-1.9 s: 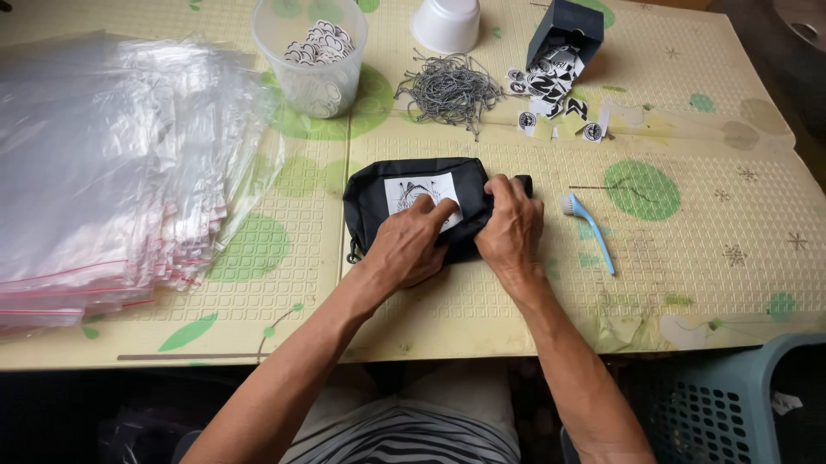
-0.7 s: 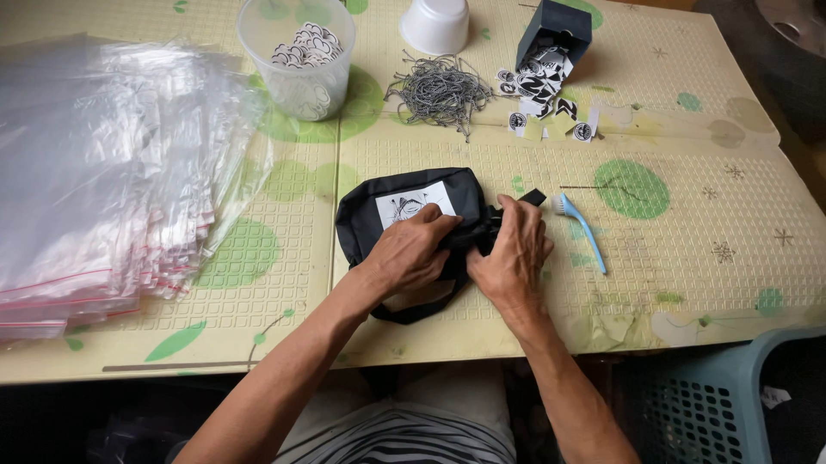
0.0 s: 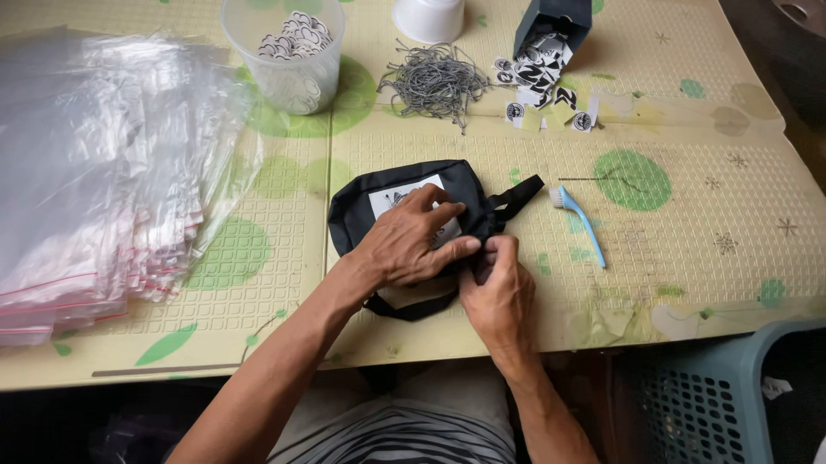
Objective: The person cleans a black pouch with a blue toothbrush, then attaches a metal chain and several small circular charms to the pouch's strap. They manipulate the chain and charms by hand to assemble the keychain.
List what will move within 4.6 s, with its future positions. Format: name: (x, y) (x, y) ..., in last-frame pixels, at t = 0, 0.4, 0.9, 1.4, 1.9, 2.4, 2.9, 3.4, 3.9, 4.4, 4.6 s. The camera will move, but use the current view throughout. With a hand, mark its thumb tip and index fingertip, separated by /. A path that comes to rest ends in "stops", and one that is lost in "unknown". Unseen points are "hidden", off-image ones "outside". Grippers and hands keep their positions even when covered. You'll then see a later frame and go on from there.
left hand: (473, 240)/(461, 210) (457, 241)/(446, 237) (451, 230)/(452, 223) (445, 218)/(460, 219) (445, 219)/(456, 226) (464, 275)/(459, 242) (450, 257)/(453, 249) (450, 268)/(449, 261) (451, 260)/(447, 250) (457, 265)/(455, 261) (453, 270)/(452, 263)
right hand: (464, 263)/(487, 249) (484, 233)/(491, 227) (466, 228)/(498, 201) (496, 246)/(517, 215) (424, 286)/(434, 288) (473, 268)/(496, 258) (491, 234)/(503, 195) (477, 218)/(487, 193) (494, 257)/(518, 242) (500, 241)/(509, 234) (495, 238)/(507, 240)

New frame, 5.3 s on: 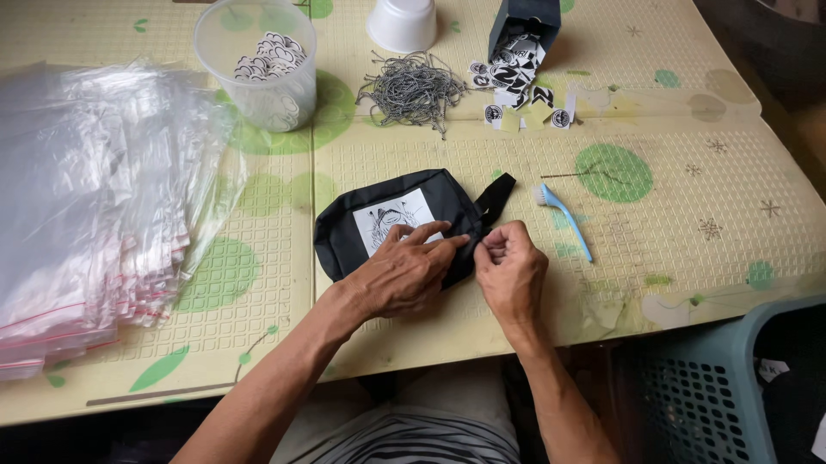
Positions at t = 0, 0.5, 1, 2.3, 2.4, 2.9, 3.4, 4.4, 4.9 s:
black pouch with white printed patch: (398, 231) (396, 230) (397, 231) (387, 231) (380, 233) (375, 228) stops
left hand: (438, 275)/(443, 268) (440, 270)/(439, 268) (444, 267)/(439, 265) (420, 277)/(426, 269) (411, 280)/(413, 272) (407, 264)/(398, 214) (416, 249)/(405, 200) (424, 216)/(427, 182) (426, 164)/(421, 150)
right hand: (486, 243)/(493, 243) (468, 266)/(481, 259) (462, 268)/(471, 268) (472, 251)/(491, 235) (452, 241)/(460, 214) (408, 230)/(406, 195) (417, 225)/(413, 182) (457, 127)/(452, 112) (442, 77)/(435, 66)

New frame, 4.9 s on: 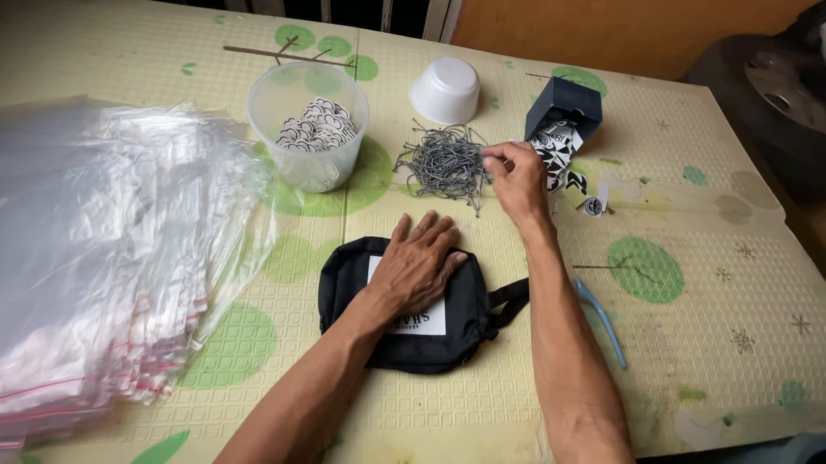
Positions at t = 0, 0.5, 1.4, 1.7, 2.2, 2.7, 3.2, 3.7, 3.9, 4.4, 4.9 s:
thin gray tag string: hidden (481, 165) (429, 207) (421, 213) (417, 210) (417, 198) (414, 197) (425, 199) (423, 201) (412, 201) (413, 196)
left hand: (467, 254)/(460, 235) (443, 208)/(441, 194) (429, 195)/(413, 175) (420, 190)/(404, 172) (420, 189)/(401, 172) (414, 186)/(396, 172) (415, 189)/(401, 178) (414, 187)/(399, 176) (422, 194)/(403, 181) (420, 190)/(401, 178) (408, 188)/(393, 182)
right hand: (487, 162)/(481, 152) (483, 159)/(485, 158) (426, 207)/(428, 207) (413, 208)/(415, 209) (413, 211)/(414, 210) (420, 192)/(412, 191) (412, 195)/(414, 191) (422, 194)/(433, 185) (417, 202)/(431, 190) (413, 202)/(415, 194) (418, 191)/(415, 194)

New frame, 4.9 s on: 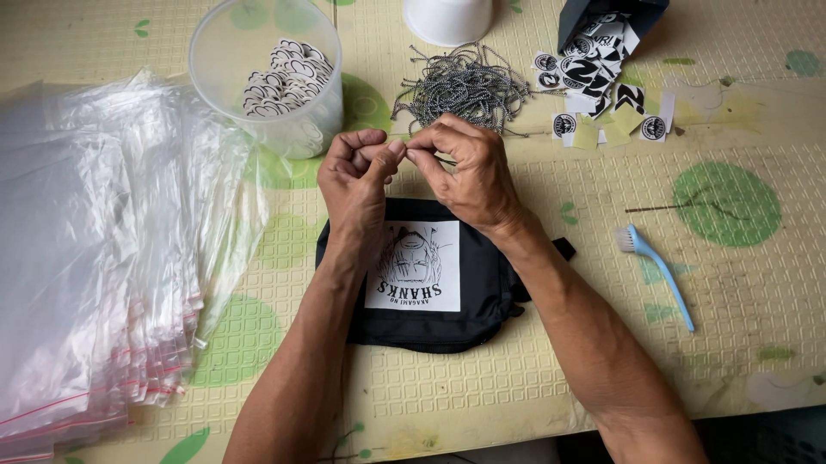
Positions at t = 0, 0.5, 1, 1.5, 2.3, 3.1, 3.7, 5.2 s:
thin gray tag string: (407, 151) (430, 165) (497, 364) (515, 379) (497, 351) (493, 349) (486, 356) (476, 357)
left hand: (399, 141)/(381, 135) (416, 151)/(405, 138) (471, 341)/(478, 332) (484, 371)/(488, 373) (477, 359)/(494, 350) (476, 353)/(477, 348) (469, 344)/(470, 336) (470, 349)/(468, 345)
right hand: (409, 144)/(405, 149) (436, 166)/(435, 170) (502, 363)/(501, 362) (501, 369)/(501, 373) (506, 350)/(498, 356) (499, 353)/(494, 353) (480, 367)/(498, 353) (477, 359)/(493, 358)

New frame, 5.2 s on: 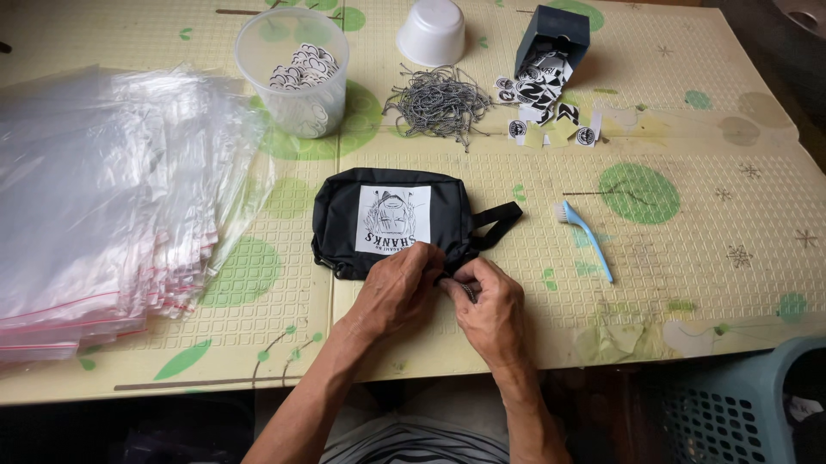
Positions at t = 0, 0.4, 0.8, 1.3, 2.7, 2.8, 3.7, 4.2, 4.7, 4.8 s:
thin gray tag string: (441, 278) (448, 272) (444, 270) (449, 272) (450, 272) (452, 273) (459, 273) (466, 272) stops
left hand: (437, 272)/(435, 265) (435, 272)/(433, 265) (434, 272)/(433, 264) (432, 265)/(433, 251) (430, 264)/(427, 249) (437, 272)/(429, 249) (426, 233)/(422, 213) (311, 41)/(318, 28) (305, 49)/(302, 50) (304, 24)/(296, 30)

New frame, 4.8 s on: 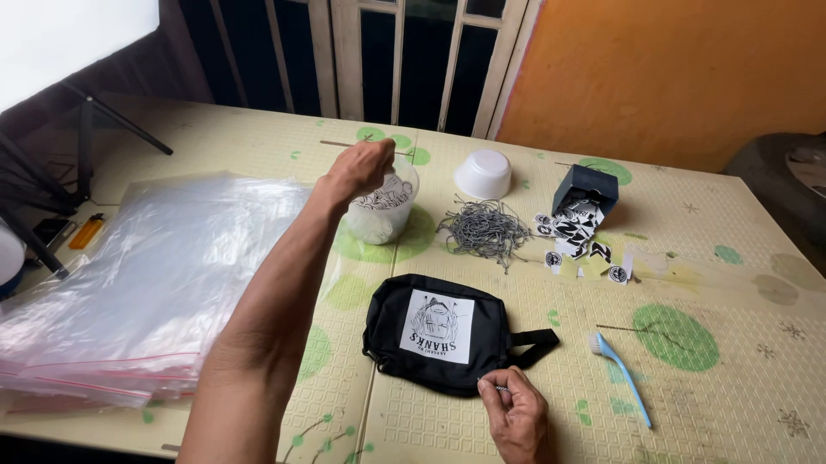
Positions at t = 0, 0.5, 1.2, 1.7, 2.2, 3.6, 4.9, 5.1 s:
thin gray tag string: (497, 388) (503, 391) (503, 363) (503, 365) (502, 372) hidden (498, 388) (501, 392)
black-and-white die-cut hang tag: hidden (437, 271) (474, 352) (483, 366) (483, 366) (472, 347) (477, 368) (478, 367)
left hand: (388, 164)/(382, 168) (426, 265)/(429, 238) (470, 359)/(463, 354) (480, 380)/(475, 375) (480, 359)/(476, 357) (489, 376)/(487, 378) (480, 382)/(484, 351) (480, 382)/(483, 351)
right hand: (484, 382)/(483, 390) (485, 387)/(483, 394) (497, 359)/(493, 361) (498, 363)/(494, 364) (492, 371)/(490, 370) (493, 382)/(490, 379) (502, 374)/(494, 374) (520, 388)/(513, 381)

